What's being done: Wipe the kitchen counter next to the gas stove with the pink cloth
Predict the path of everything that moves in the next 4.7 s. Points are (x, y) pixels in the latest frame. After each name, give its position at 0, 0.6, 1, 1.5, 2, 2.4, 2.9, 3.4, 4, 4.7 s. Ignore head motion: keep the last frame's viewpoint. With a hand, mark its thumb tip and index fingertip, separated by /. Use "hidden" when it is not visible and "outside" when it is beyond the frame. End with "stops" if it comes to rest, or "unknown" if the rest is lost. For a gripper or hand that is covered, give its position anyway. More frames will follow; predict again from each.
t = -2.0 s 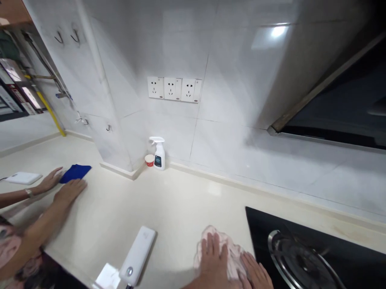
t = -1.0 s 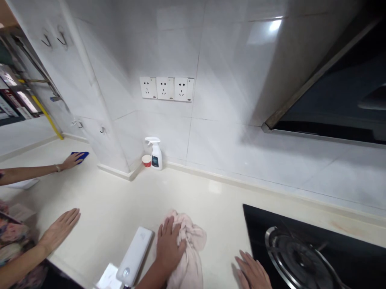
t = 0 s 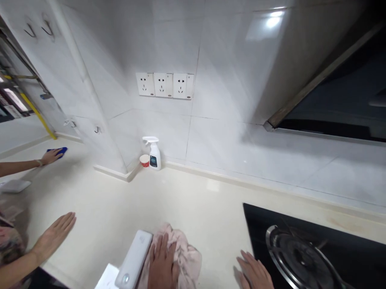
pink cloth: (175, 257) (221, 263) (203, 255) (182, 245) (209, 265) (188, 248) (184, 254) (180, 240) (225, 253) (213, 263)
left hand: (170, 262)/(175, 244) outside/(244, 266) unknown
right hand: (238, 275)/(236, 261) (244, 275)/(248, 254) (241, 275)/(238, 258) (240, 275)/(238, 260) (238, 274)/(238, 259) (239, 273)/(237, 259) (239, 272)/(237, 258) (238, 270)/(236, 257) (243, 271)/(248, 252) (240, 272)/(240, 257)

